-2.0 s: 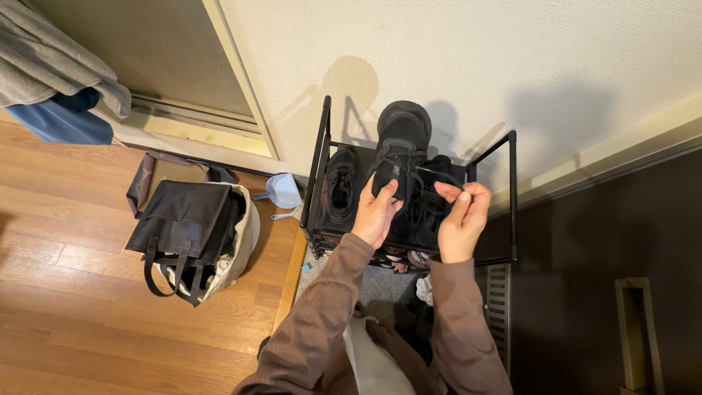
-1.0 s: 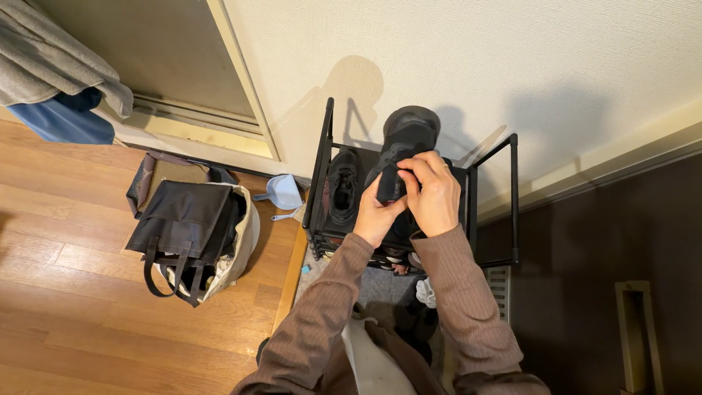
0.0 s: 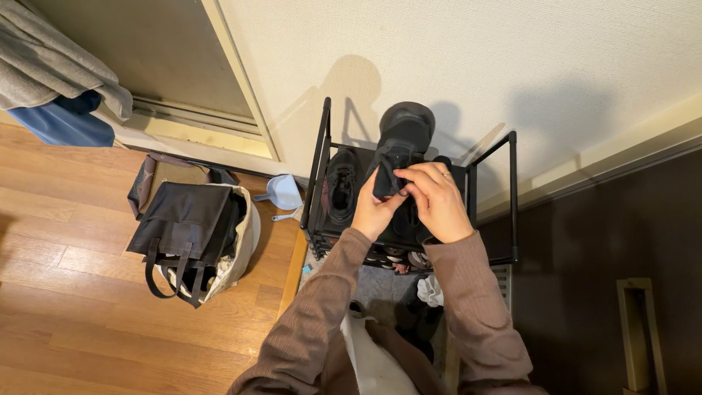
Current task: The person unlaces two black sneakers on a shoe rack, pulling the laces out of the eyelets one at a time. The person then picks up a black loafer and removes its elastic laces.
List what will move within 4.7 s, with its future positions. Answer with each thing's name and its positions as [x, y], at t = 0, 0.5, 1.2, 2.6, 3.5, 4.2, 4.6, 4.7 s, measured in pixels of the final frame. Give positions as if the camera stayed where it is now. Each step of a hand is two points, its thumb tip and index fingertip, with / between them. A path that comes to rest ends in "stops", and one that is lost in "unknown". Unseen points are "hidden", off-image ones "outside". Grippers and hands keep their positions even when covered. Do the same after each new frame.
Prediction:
black sneaker: [400, 145] [401, 148] [401, 149] [418, 182] [398, 161] [374, 160] [382, 159] [386, 158]
black shoelace: [398, 167] [399, 169] [393, 165] [362, 200] [419, 176] [487, 182] [528, 193] [527, 197]
left hand: [406, 191]/[398, 164] [407, 195]/[401, 171] [404, 197]/[400, 172] [411, 217]/[397, 192] [404, 192]/[393, 175] [384, 187]/[374, 172] [391, 188]/[381, 175] [395, 187]/[383, 173]
right hand: [413, 187]/[400, 170] [409, 178]/[404, 170] [392, 192]/[391, 170] [316, 228]/[312, 218] [439, 183]/[440, 185] [618, 202]/[622, 206] [650, 211]/[650, 215] [654, 210]/[652, 215]

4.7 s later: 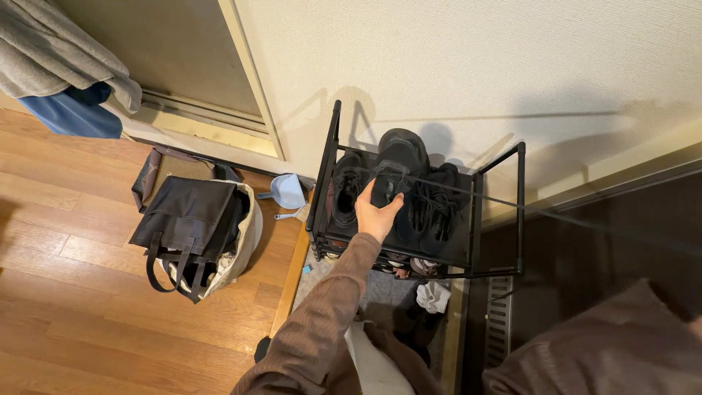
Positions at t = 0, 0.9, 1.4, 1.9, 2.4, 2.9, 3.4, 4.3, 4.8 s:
black sneaker: [396, 166] [383, 174] [387, 189] [382, 187] [382, 182] [385, 169] stops
black shoelace: [537, 212] [608, 219] [666, 225] [620, 178] [513, 132] [400, 220] [439, 192] [427, 192] [421, 193]
left hand: [402, 195]/[390, 180] [392, 199]/[379, 185] [393, 214]/[385, 197] [380, 202]/[377, 195] [375, 189]/[375, 200] [395, 155]/[410, 174] [438, 201]/[434, 196] [429, 194]/[413, 168] [391, 173]/[379, 168]
right hand: [667, 232]/[665, 237] [691, 234]/[678, 238] [701, 216]/[681, 220] [632, 178]/[639, 185] [570, 100]/[577, 105] [416, 289]/[424, 284] [459, 163]/[457, 160] [432, 177]/[408, 172] [432, 165]/[423, 176]

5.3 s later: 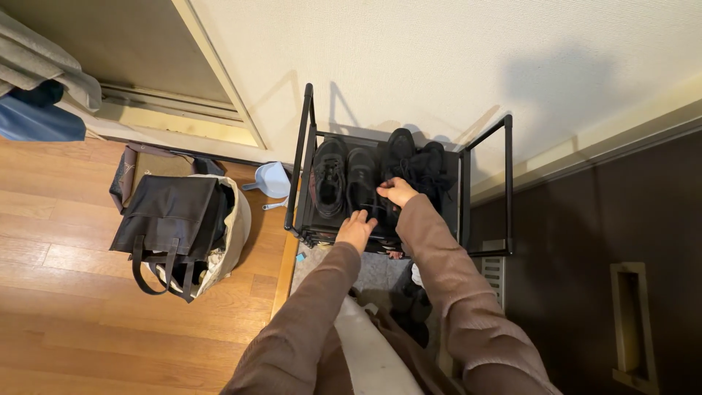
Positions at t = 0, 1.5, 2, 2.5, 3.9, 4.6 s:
black sneaker: [329, 178] [327, 163] [340, 144] [347, 136] [335, 135] [341, 145]
black shoelace: [330, 166] [330, 166] [346, 157] [359, 158] [366, 158] [384, 169]
left hand: [365, 231]/[374, 221] [317, 168]/[331, 171] [325, 176]/[335, 177] [332, 169]/[344, 180] [347, 161]/[350, 168] [356, 163]/[360, 168]
right hand: [377, 187]/[382, 188] [367, 217]/[366, 206] [360, 183]/[356, 172] [361, 182]/[364, 166] [363, 163]/[372, 162] [385, 152]/[374, 162]

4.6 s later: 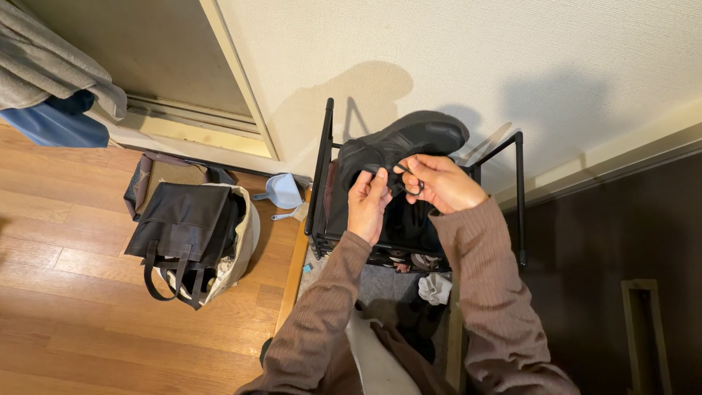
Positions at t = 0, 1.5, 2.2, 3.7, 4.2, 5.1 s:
black sneaker: [397, 148] [408, 179] [416, 190] [422, 152] [439, 144] [421, 146]
black shoelace: [408, 179] [425, 142] [389, 140] [419, 165] [450, 172] [426, 172]
left hand: [382, 173]/[385, 177] [403, 196]/[396, 194] [414, 209]/[401, 210] [397, 182]/[395, 178] [408, 178]/[409, 162] [396, 173]/[395, 163]
right hand: [410, 163]/[399, 172] [415, 155]/[415, 122] [397, 128]/[397, 134] [427, 189]/[439, 175] [476, 183]/[465, 176] [442, 184]/[438, 186]

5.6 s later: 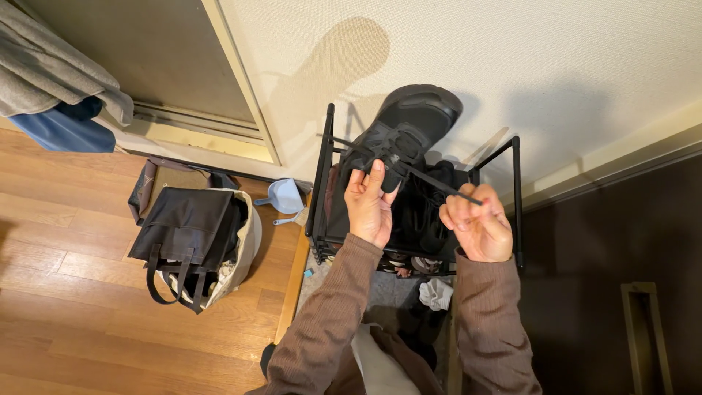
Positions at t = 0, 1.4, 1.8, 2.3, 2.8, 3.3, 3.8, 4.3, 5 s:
black sneaker: [399, 137] [414, 140] [410, 148] [417, 156] [419, 165] [402, 168] [397, 160] [401, 166] [398, 177]
black shoelace: [433, 181] [410, 155] [412, 164] [415, 178] [417, 188] [409, 204] [409, 200] [410, 175] [421, 182]
left hand: [376, 165]/[377, 157] [387, 163]/[389, 165] [388, 169]/[386, 180] [397, 178]/[395, 182] [398, 183]/[392, 199] [380, 183]/[381, 188] [368, 173]/[375, 172] [403, 187]/[394, 174] [405, 195]/[396, 182]
right hand: [485, 201]/[470, 214] [443, 191]/[460, 177] [421, 182]/[424, 176] [427, 198]/[418, 179] [431, 215]/[419, 189] [423, 216]/[406, 192] [451, 227]/[431, 200] [430, 179]/[411, 169] [427, 161]/[425, 157]

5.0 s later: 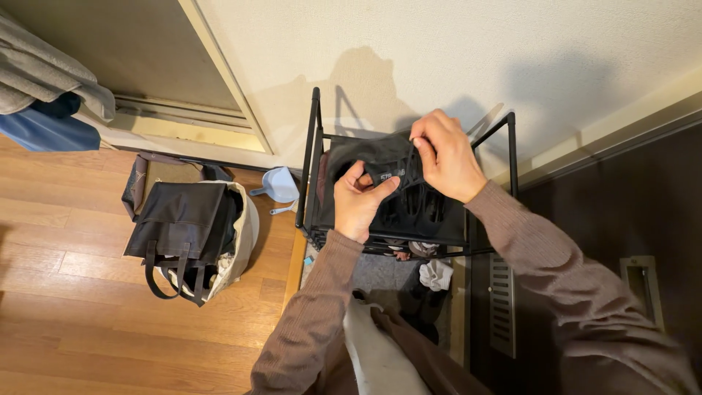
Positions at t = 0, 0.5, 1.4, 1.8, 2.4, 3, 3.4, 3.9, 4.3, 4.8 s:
black sneaker: [386, 162] [387, 162] [399, 169] [403, 172] [391, 163] [388, 163] [389, 174] [397, 178] [395, 178] [390, 170]
black shoelace: [410, 167] [416, 156] [429, 154] [431, 122] [389, 175] [386, 174] [371, 117] [373, 92] [391, 183] [392, 177]
left hand: [395, 181]/[385, 167] [394, 178]/[385, 169] [393, 170]/[394, 165] [390, 173]/[392, 168] [376, 171]/[380, 170] [374, 172]/[378, 171] [374, 171]/[380, 165] [381, 181]/[387, 180] [377, 180]/[385, 177] [398, 188]/[391, 177]
right hand: [416, 144]/[413, 140] [413, 141]/[409, 138] [408, 153]/[423, 148] [430, 109]/[435, 111] [392, 178]/[402, 177] [388, 176]/[394, 174] [395, 121]/[400, 124] [395, 57]/[400, 60] [397, 100]/[385, 85] [413, 182]/[417, 177]

